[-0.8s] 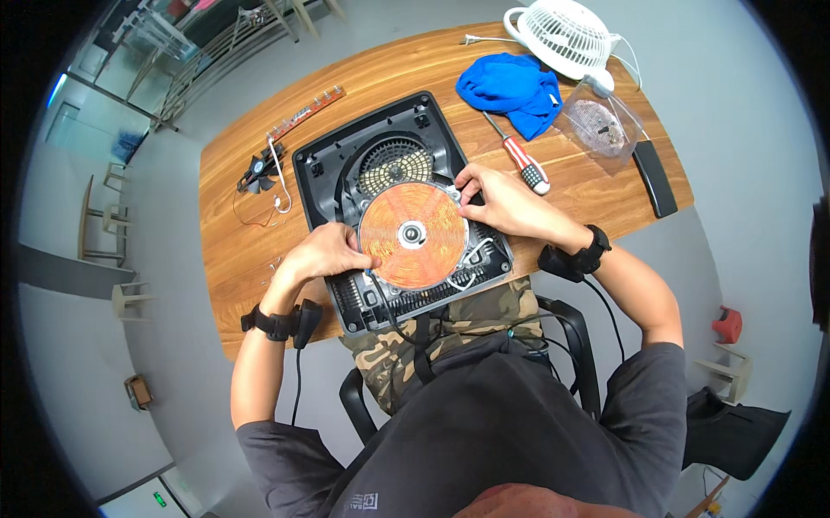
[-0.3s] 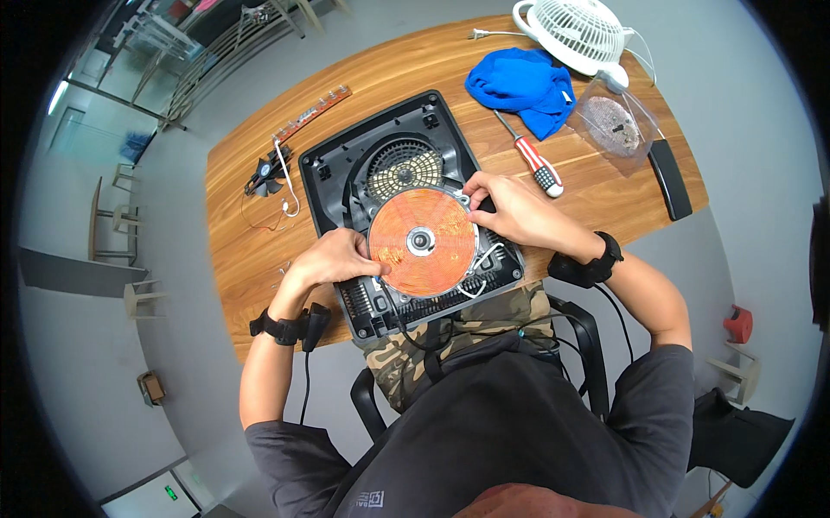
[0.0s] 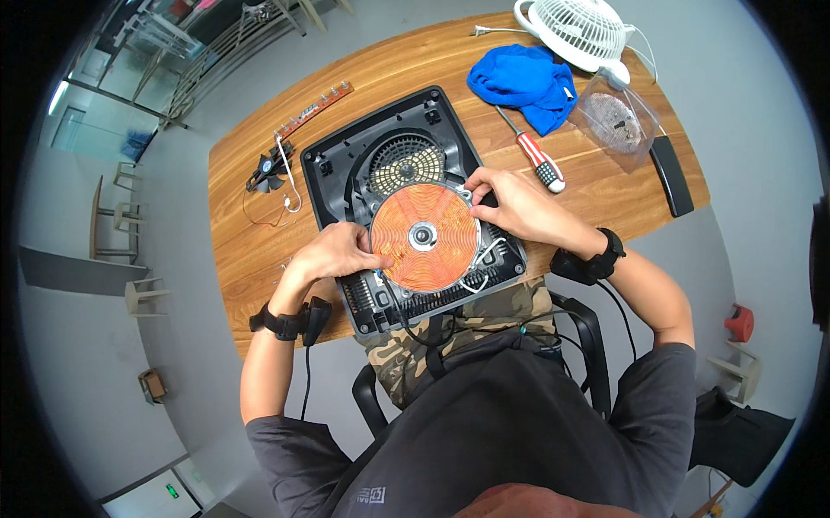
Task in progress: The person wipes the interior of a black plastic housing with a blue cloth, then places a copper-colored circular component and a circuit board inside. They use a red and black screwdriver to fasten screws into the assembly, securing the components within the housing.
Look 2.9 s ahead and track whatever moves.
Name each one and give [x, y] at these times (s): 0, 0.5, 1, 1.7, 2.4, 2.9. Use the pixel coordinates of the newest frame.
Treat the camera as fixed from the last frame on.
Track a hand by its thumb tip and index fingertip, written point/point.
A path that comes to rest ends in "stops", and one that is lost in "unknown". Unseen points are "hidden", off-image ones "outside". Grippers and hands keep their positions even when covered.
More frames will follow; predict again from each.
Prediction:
left hand: [390, 263]/[355, 261] [388, 241]/[352, 251] [384, 241]/[350, 253] [396, 232]/[365, 246] [386, 237]/[356, 248] [381, 238]/[357, 253]
right hand: [475, 210]/[473, 188] [471, 208]/[468, 186] [466, 208]/[463, 184] [479, 206]/[477, 182] [468, 198]/[462, 175] [461, 194]/[458, 175]

